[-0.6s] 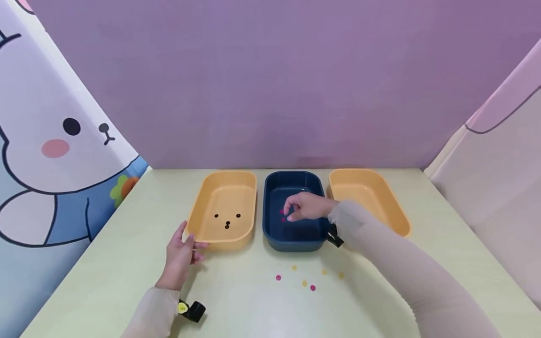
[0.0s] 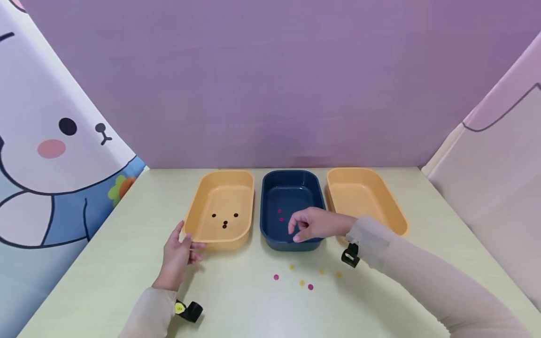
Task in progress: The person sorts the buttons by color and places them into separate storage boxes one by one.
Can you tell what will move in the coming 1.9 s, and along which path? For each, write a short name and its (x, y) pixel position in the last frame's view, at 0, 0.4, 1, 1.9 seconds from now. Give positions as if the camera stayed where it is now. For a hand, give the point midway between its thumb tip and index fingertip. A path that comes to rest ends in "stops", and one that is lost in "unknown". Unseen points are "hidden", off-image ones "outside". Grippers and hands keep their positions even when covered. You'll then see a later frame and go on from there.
right hand: (290, 238) (298, 256) (304, 269) (304, 287)

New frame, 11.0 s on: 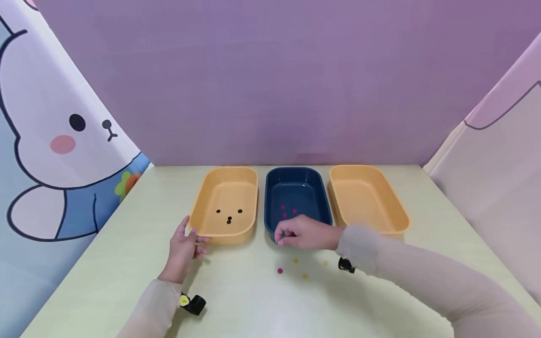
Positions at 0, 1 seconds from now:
right hand: (277, 245) (283, 268)

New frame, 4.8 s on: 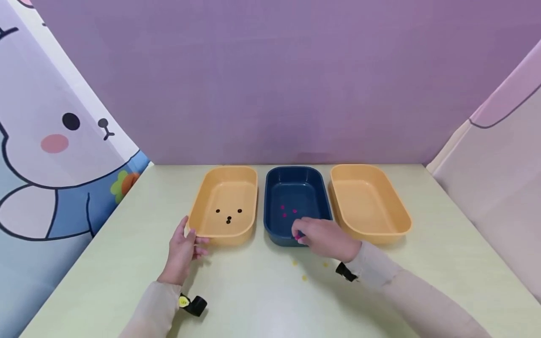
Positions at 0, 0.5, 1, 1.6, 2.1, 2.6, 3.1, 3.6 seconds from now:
pink button: (299, 240) (298, 228) (308, 213) (301, 198) (297, 197) (296, 202) (300, 206) (299, 210)
right hand: (295, 242) (296, 234) (305, 214) (297, 198) (294, 199) (293, 204) (298, 207) (299, 207)

